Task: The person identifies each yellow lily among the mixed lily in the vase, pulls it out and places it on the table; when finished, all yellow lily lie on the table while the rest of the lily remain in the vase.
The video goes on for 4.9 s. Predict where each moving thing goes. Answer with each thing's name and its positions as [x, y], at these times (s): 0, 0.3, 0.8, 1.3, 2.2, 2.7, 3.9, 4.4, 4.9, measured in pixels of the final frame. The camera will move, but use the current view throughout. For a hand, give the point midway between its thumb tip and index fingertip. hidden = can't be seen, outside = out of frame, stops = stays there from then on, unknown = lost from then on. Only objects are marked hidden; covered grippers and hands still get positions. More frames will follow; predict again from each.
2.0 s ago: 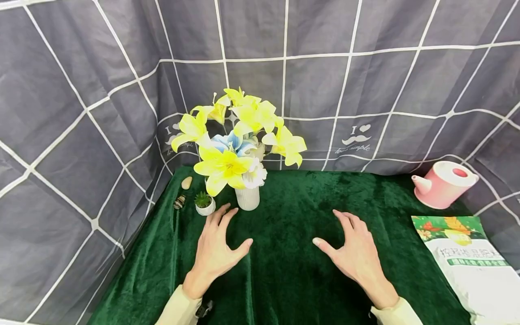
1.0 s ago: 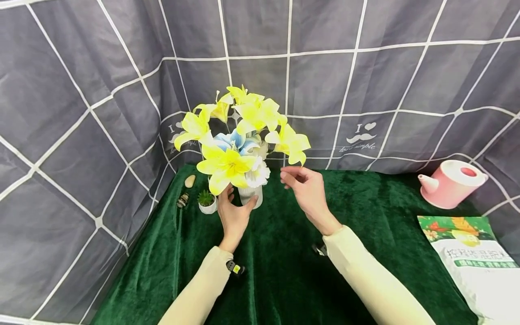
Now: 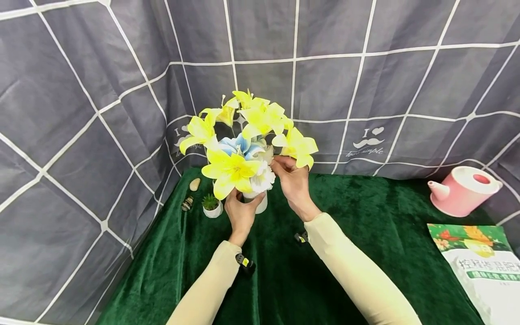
yellow lily: [298, 147] [303, 145] [316, 137] [353, 134] [401, 152] [397, 175] [396, 183] [393, 184] [390, 184]
right hand: [273, 160] [275, 157] [286, 150] [316, 143] [392, 180] [403, 198] [402, 206] [400, 207] [400, 201]

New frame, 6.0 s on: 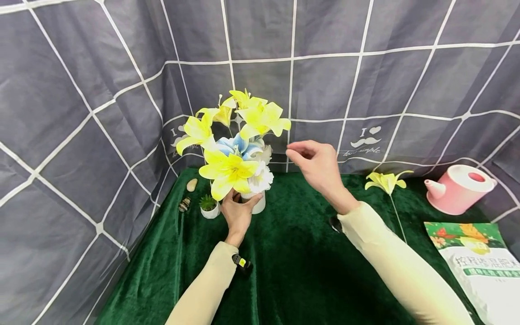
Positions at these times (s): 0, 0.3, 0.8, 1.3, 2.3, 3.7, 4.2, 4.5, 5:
yellow lily: [264, 118] [264, 118] [259, 116] [261, 117] [270, 118] [318, 91] [335, 87] [355, 83] [413, 77]
right hand: [290, 149] [269, 140] [259, 136] [259, 137] [267, 139] [301, 117] [313, 111] [330, 108] [378, 103]

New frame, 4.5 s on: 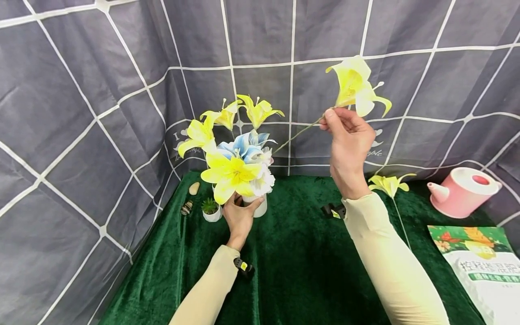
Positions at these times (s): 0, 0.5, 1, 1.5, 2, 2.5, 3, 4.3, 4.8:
yellow lily: [354, 87] [416, 81] [435, 93] [385, 129] [361, 162] [357, 174] [358, 178] [349, 174] [349, 174]
right hand: [330, 111] [378, 106] [412, 121] [383, 152] [369, 180] [364, 191] [363, 194] [343, 167] [296, 138]

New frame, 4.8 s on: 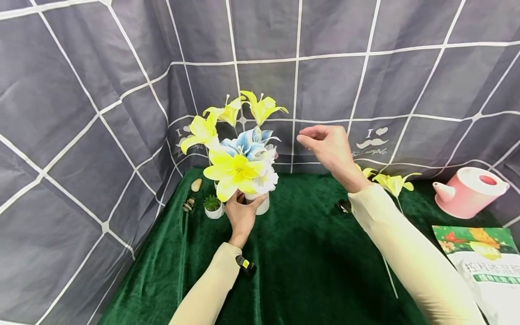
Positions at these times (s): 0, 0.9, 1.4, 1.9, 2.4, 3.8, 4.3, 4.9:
yellow lily: [262, 108] [260, 109] [262, 108] [270, 104] [277, 102] [297, 88] [307, 81] [320, 77]
right hand: [300, 135] [261, 128] [261, 129] [268, 126] [271, 127] [284, 115] [291, 109] [300, 104]

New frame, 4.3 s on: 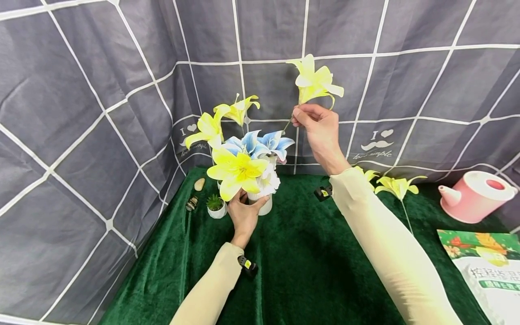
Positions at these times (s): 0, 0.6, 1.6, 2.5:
yellow lily: [313, 82] [326, 78] [348, 73] [349, 70]
right hand: [296, 110] [305, 105] [323, 98] [321, 95]

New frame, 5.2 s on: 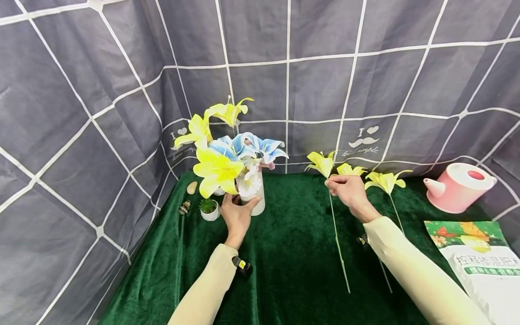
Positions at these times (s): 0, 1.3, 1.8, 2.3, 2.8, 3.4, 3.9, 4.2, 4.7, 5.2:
yellow lily: [323, 164] [319, 178] [316, 178] [316, 178] [316, 178] hidden hidden hidden hidden hidden
yellow lily: [228, 113] [228, 113] [228, 113] [228, 113] [228, 113] [228, 113] [229, 113] [234, 108] [245, 100] [248, 102]
right hand: [329, 182] [326, 195] [328, 186] [313, 158] [266, 133] [240, 125] [234, 132] [238, 130] [247, 123] [249, 125]

